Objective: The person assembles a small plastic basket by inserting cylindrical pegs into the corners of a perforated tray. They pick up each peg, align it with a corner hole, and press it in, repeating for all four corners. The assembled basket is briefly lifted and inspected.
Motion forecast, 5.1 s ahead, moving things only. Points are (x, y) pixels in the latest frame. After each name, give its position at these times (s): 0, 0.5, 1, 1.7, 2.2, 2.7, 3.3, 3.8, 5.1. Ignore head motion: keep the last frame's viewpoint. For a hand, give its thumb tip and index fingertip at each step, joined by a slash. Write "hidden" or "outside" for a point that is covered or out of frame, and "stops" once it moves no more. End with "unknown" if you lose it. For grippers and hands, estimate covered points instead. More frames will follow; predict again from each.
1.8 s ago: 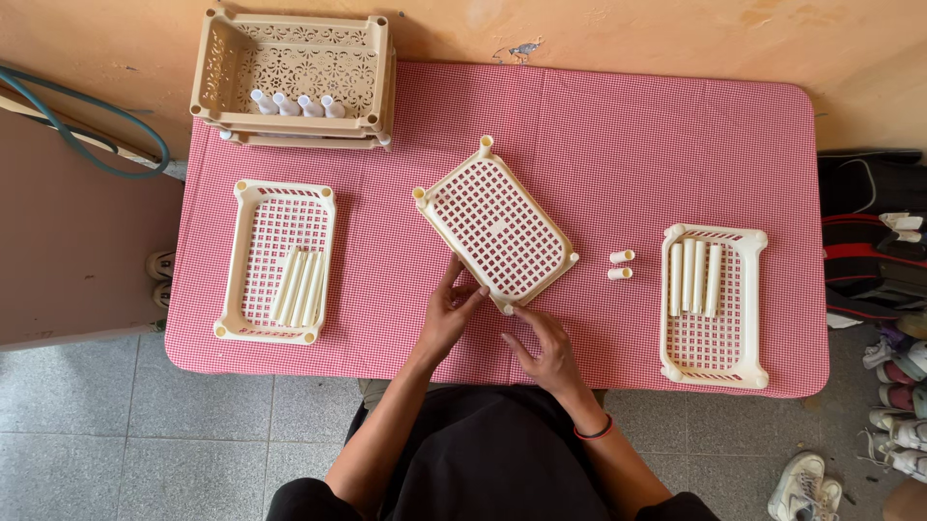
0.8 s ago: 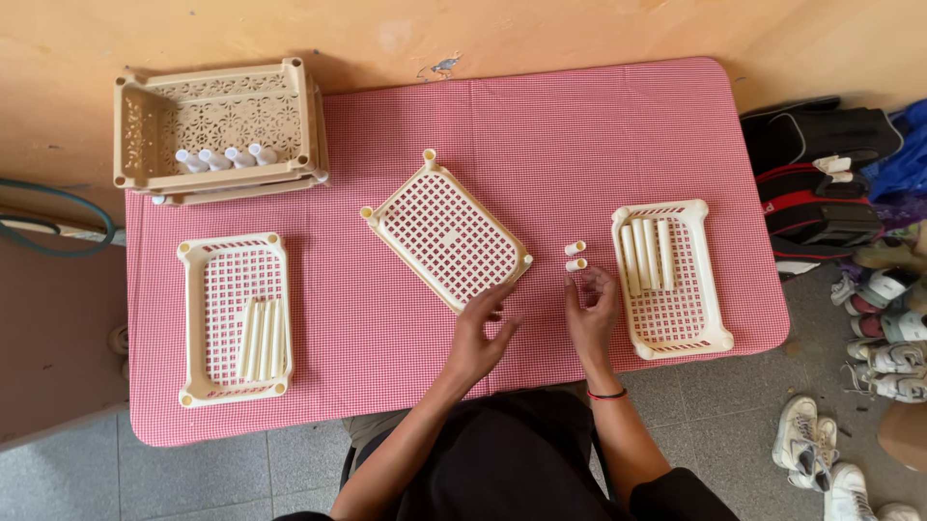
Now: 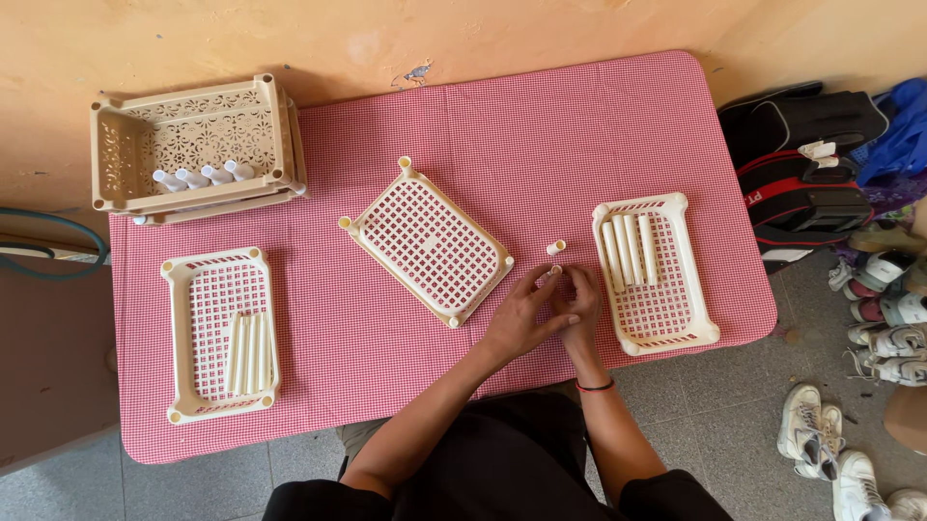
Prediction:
short white cylindrical peg: (550, 274) (513, 285) (466, 304) (450, 316) (461, 312) (457, 319) (459, 318) (459, 325) (460, 328)
left hand: (577, 325)/(557, 269) (517, 339)/(489, 281) (475, 355)/(444, 303) (465, 350)/(458, 314) (465, 348)/(454, 313) (455, 344)/(446, 317) (450, 344)/(441, 318) (451, 349)/(443, 324) (453, 339)/(448, 323)
right hand: (549, 282)/(562, 266) (517, 299)/(525, 279) (476, 316)/(477, 294) (446, 328)/(452, 296) (456, 326)/(461, 294) (453, 333)/(451, 305) (466, 329)/(465, 303) (454, 338)/(452, 312) (453, 342)/(459, 322)

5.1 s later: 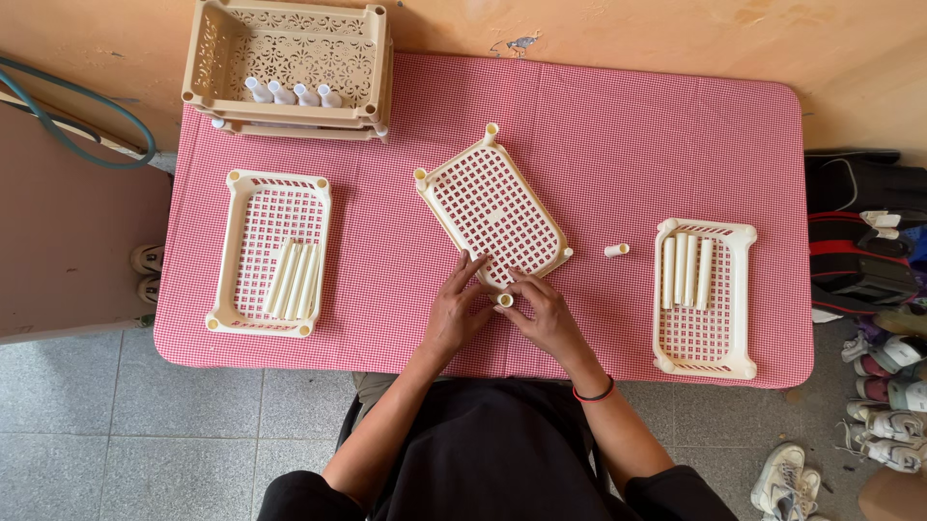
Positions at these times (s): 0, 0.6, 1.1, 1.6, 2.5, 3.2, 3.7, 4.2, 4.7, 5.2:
short white cylindrical peg: (504, 300) (503, 299) (502, 298) (503, 296) (504, 298) (503, 298) (502, 299) (457, 276) (446, 263) (448, 262)
left hand: (495, 309)/(495, 293) (496, 309)/(496, 292) (495, 310)/(497, 291) (497, 309)/(497, 290) (496, 309)/(497, 292) (500, 308)/(493, 290) (517, 319)/(468, 258) (489, 289)/(442, 229) (472, 272)/(428, 219) (511, 325)/(465, 278)
right hand: (497, 312)/(506, 293) (498, 311)/(500, 290) (492, 314)/(501, 282) (491, 311)/(504, 290) (493, 309)/(505, 293) (540, 274)/(535, 259) (545, 268)/(570, 232) (521, 298)/(548, 254) (511, 298)/(539, 251) (543, 228)/(557, 199)

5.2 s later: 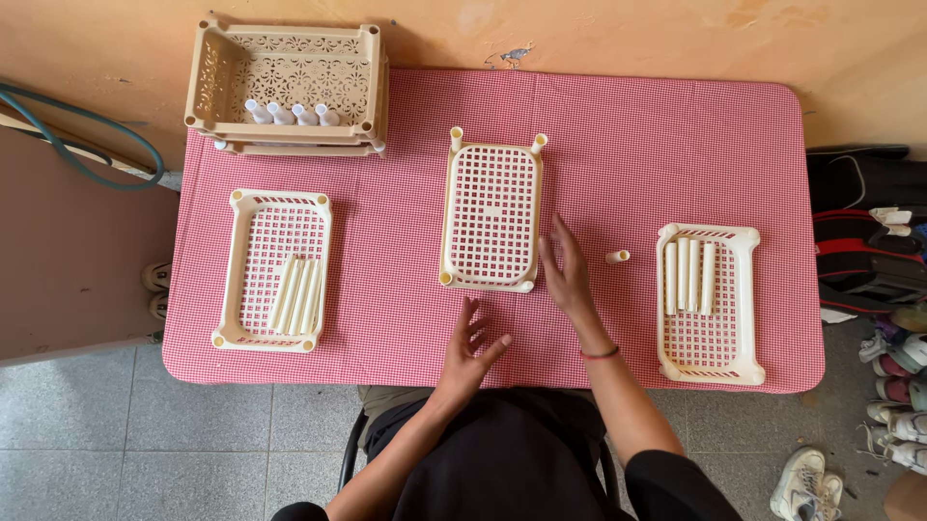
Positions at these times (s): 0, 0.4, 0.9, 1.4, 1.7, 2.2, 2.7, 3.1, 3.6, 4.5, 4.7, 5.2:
short white cylindrical peg: (446, 278) (444, 277) (431, 266) (406, 197) (411, 183) (415, 200) stops
left hand: (511, 339)/(465, 292) (522, 333)/(466, 287) (515, 315)/(458, 268) (464, 258)/(428, 226) (427, 240)/(420, 220) (438, 269)/(433, 238) (447, 276)/(436, 242) stops
right hand: (541, 241)/(554, 211) (513, 173)/(550, 134) (516, 169)/(534, 143) (537, 213)/(577, 184) (534, 240)/(586, 203) (538, 239)/(584, 211) (535, 238)/(578, 208) (531, 238)/(569, 204) (530, 239)/(567, 205) stops

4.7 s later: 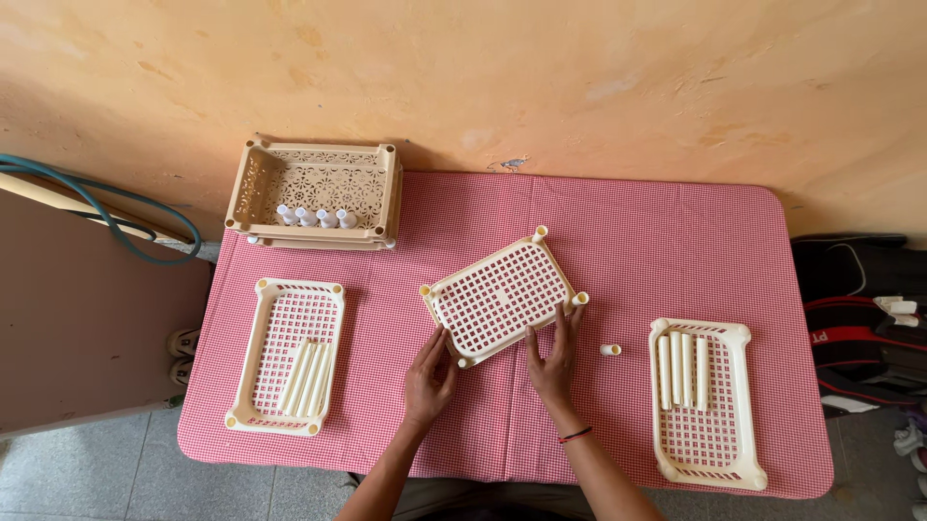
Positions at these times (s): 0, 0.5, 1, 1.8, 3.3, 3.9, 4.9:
short white cylindrical peg: (611, 350) (611, 350) (611, 350) (611, 350) (604, 358) (550, 356) (516, 367)
left hand: (454, 361)/(446, 331) (452, 362)/(444, 331) (450, 361)/(444, 331) (455, 365)/(451, 343) (601, 362)/(603, 351) (530, 363)/(533, 345) (505, 385)/(501, 358)
right hand: (527, 330)/(561, 299) (523, 333)/(559, 302) (522, 332)/(557, 301) (543, 352)/(553, 329) (595, 368)/(603, 351) (557, 381)/(566, 357) (517, 398)/(531, 368)

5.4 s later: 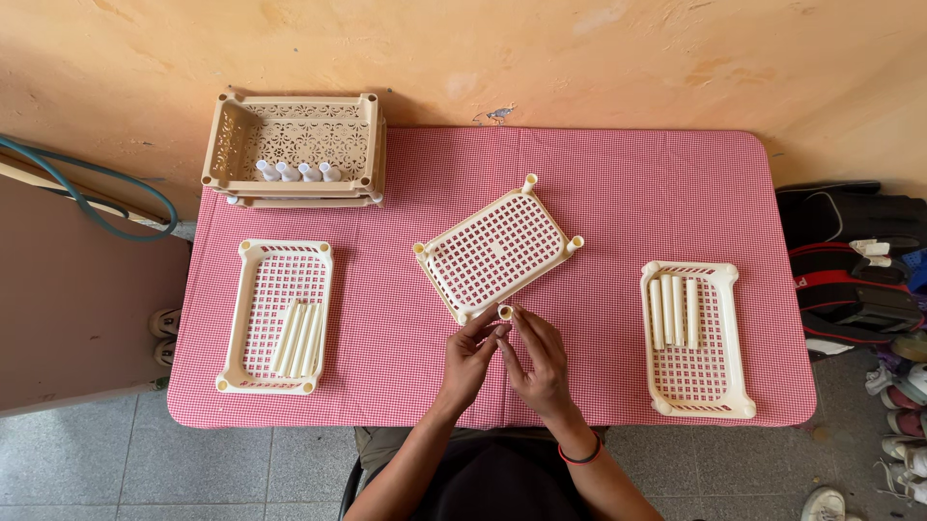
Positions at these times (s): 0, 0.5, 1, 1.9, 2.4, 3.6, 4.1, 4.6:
short white cylindrical peg: (505, 313) (514, 308) (523, 314) (497, 317) (464, 317) stops
left hand: (502, 331)/(502, 306) (502, 337)/(499, 306) (507, 351)/(529, 325) (487, 366)/(483, 321) (461, 343)/(450, 309) (461, 326)/(455, 313) stops
right hand: (500, 343)/(514, 313) (518, 336)/(526, 309) (523, 337)/(516, 317) (512, 323)/(516, 314) (465, 329)/(465, 310) (458, 325)/(461, 311) (454, 326)/(463, 296) (454, 327)/(464, 314)

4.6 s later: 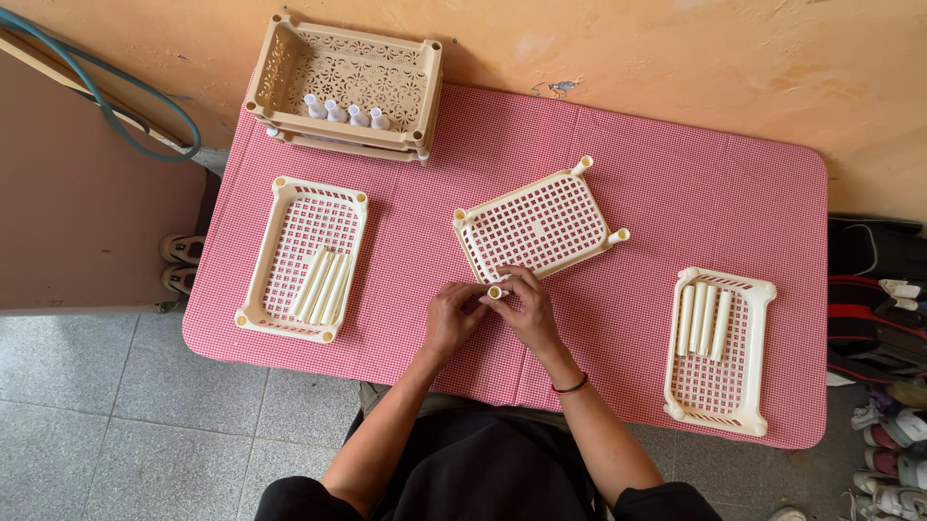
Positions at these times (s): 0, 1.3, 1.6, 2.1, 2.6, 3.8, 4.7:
cream perforated plastic tray: (537, 229) (538, 231) (539, 229) (538, 229) (538, 229) (538, 233) (544, 249)
short white cylindrical peg: (494, 292) (495, 294) (497, 293) (496, 293) (495, 293) (491, 292) (501, 258)
left hand: (487, 305)/(485, 289) (488, 306)/(486, 289) (487, 306)/(485, 289) (486, 306)/(484, 292) (491, 305)/(485, 292) (490, 305)/(486, 293) (507, 301)/(499, 267)
right hand: (483, 303)/(494, 291) (485, 306)/(494, 294) (481, 303)/(497, 288) (483, 303)/(497, 294) (528, 295)/(504, 293) (585, 273)/(622, 244) (610, 277)/(643, 250)

